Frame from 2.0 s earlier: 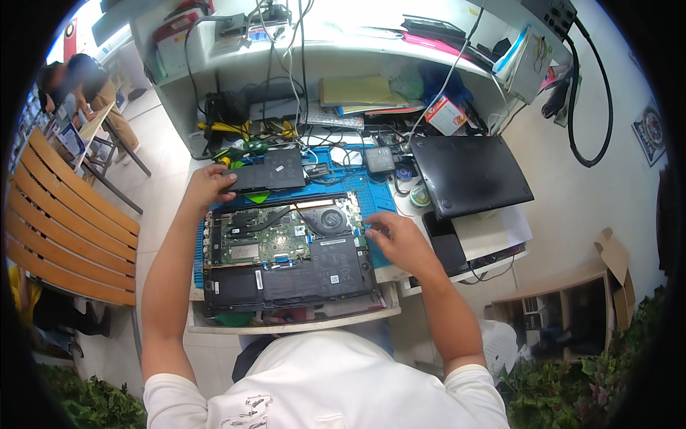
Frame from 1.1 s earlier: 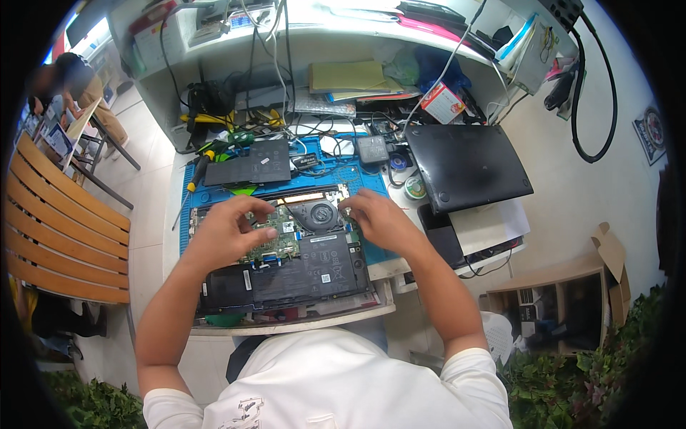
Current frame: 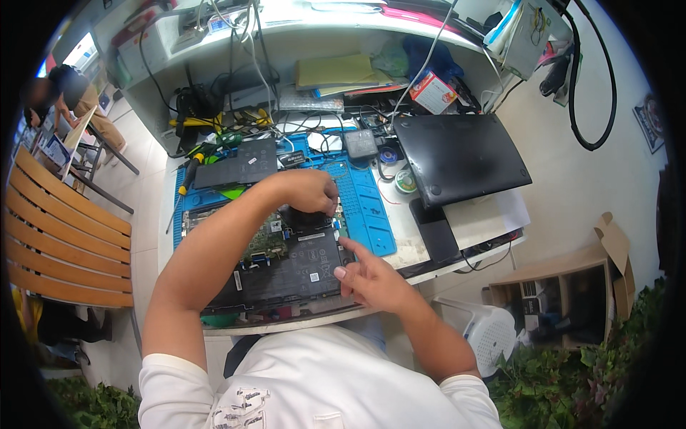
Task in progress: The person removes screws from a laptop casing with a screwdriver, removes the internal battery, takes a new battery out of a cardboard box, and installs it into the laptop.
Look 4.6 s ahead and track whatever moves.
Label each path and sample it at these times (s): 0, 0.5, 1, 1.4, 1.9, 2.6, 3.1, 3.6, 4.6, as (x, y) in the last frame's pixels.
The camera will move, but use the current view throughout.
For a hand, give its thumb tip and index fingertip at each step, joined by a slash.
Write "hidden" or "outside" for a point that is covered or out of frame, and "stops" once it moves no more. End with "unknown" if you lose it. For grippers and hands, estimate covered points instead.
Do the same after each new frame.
left hand: (325, 210)/(330, 214) (323, 208)/(330, 214) (328, 213)/(332, 218) (330, 212)/(334, 218) (286, 220)/(293, 215) (286, 284)/(287, 263) (286, 284)/(289, 263) (306, 246)/(304, 228) (310, 232)/(304, 229)
right hand: (336, 272)/(340, 242) (351, 242)/(339, 238) (342, 248)/(340, 244) (362, 247)/(340, 237) (361, 247)/(339, 238) (363, 243)/(339, 240) (358, 242)/(339, 239) (341, 250)/(342, 245) (337, 252)/(341, 245)

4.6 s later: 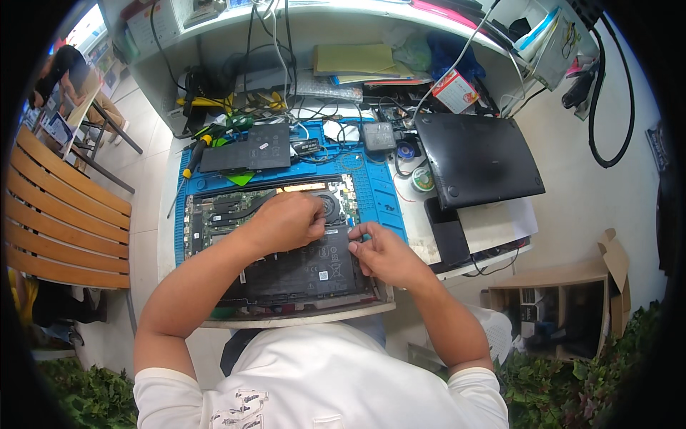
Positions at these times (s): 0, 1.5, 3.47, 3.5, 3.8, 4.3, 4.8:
yellow and black screwdriver: (193, 161) (193, 161) (119, 194) (115, 207) (175, 274) (181, 273) (196, 290)
left hand: (320, 224)/(314, 220) (285, 213)/(279, 206) (145, 199)/(110, 152) (140, 215)/(94, 163) (208, 283)/(141, 235) (212, 283)/(149, 239) (219, 297)/(181, 272)
right hand: (348, 247)/(351, 240) (358, 247)/(359, 241) (364, 242)/(366, 237) stops

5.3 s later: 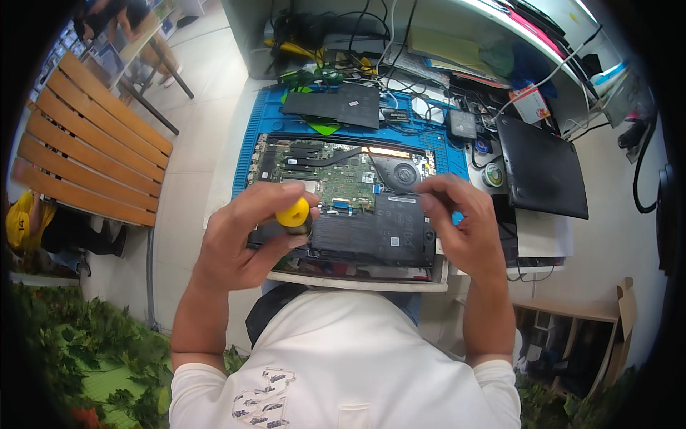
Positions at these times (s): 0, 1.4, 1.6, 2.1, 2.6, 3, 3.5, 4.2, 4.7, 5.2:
yellow and black screwdriver: (296, 219) (296, 207) (286, 206) (285, 208) (270, 193) (215, 202) (218, 200) (181, 155) (185, 159) (189, 154)
left hand: (314, 247)/(292, 188) (300, 240)/(298, 230) (305, 237)/(304, 228) (304, 234)/(306, 224) (302, 226)/(300, 213) (263, 221)/(260, 212) (265, 221)/(262, 211) (201, 198)/(199, 184) stops
right hand: (421, 200)/(421, 188) (247, 228)/(237, 205) (289, 155)/(276, 141) (319, 192)/(314, 178) (313, 245)/(314, 231) (420, 204)/(420, 197) (462, 189)/(458, 181) (500, 382)/(525, 372) (473, 206)/(468, 193) (470, 207)/(464, 191)

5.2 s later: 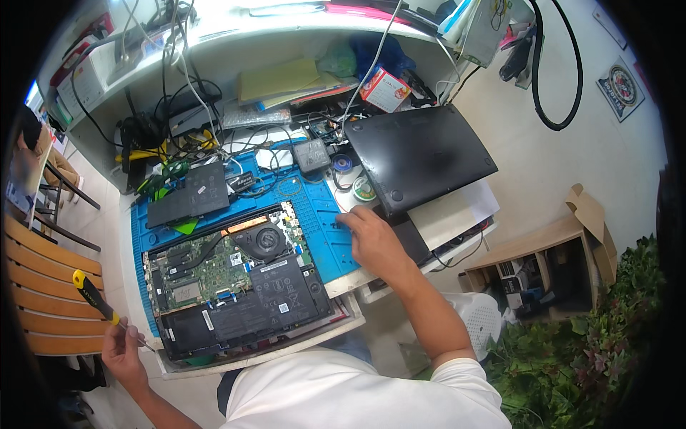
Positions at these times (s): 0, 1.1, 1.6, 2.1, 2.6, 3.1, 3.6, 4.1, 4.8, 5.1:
yellow and black screwdriver: (99, 301) (135, 288) stops
left hand: (128, 328)/(124, 320) (143, 309)/(139, 312) (177, 339)/(167, 323) (224, 353)/(219, 325) (219, 356)/(222, 332) (228, 355)/(222, 332) (219, 334)/(214, 324) (211, 327)/(207, 304) (203, 317)/(203, 297) (198, 323)/(200, 302)
right hand: (354, 230)/(340, 219) (324, 324)/(306, 255) (315, 321)/(293, 256) (310, 324)/(313, 264) (306, 331)/(314, 272) (308, 329)/(312, 276) (296, 332)/(309, 274) (321, 313)/(308, 290) (321, 308)/(306, 298) (322, 317)/(311, 299)

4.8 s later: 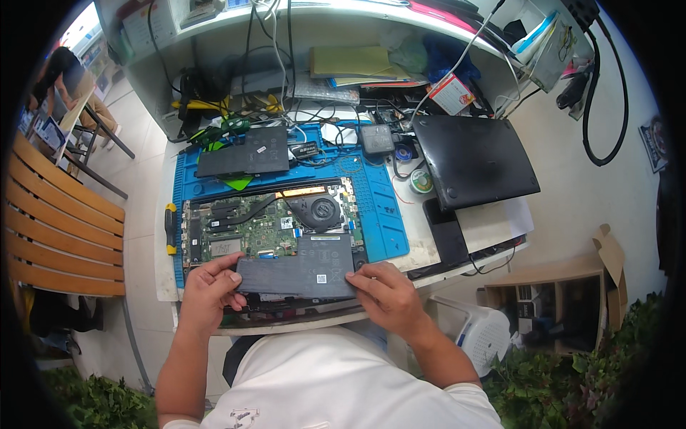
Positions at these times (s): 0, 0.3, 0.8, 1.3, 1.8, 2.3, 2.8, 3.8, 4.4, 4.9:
black laptop battery with small slanted sticker: (249, 154) (249, 154) (249, 154) (248, 150) (204, 177) (179, 182) (203, 204) (238, 225) (302, 283) (299, 284)
black laptop battery with square QR label: (302, 271) (300, 275) (333, 217) (330, 217) (358, 211) (422, 200) (485, 150) stops
left hand: (237, 275)/(239, 256) (231, 280)/(236, 260) (237, 200)/(224, 177) (214, 148)/(207, 146) (179, 192)/(167, 177) (153, 199)/(157, 191) (176, 222)/(180, 210) (215, 243)/(218, 230) (286, 303)/(291, 290) (281, 304)/(271, 273)
right hand: (360, 288)/(351, 274) (360, 296)/(356, 275) (342, 227)/(333, 216) (332, 228)/(327, 215) (358, 229)/(357, 210) (430, 211)/(425, 192) (492, 150)/(493, 145) (512, 167)/(525, 157) (358, 271)/(357, 257) (360, 265)/(356, 258)

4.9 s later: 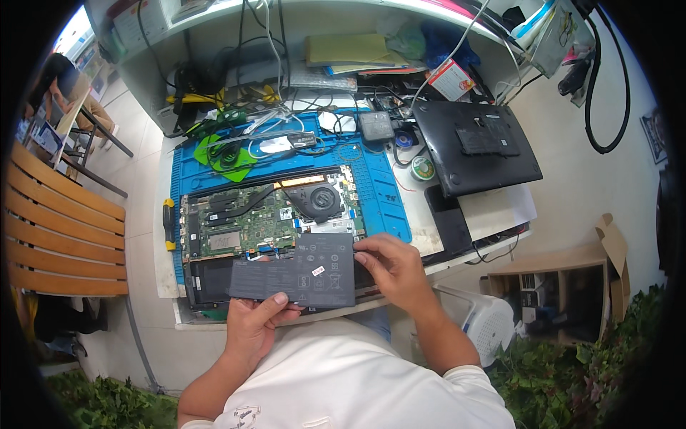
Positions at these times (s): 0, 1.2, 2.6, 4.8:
black laptop battery with small slanted sticker: (300, 275) (308, 266) (310, 261) (302, 259)
left hand: (282, 295)/(271, 265) (272, 303)/(247, 261) (269, 302)/(248, 258) (174, 231)/(165, 219)
right hand: (362, 255)/(358, 247) (360, 240)/(358, 232) (359, 233)/(358, 228) (304, 328)/(298, 289)

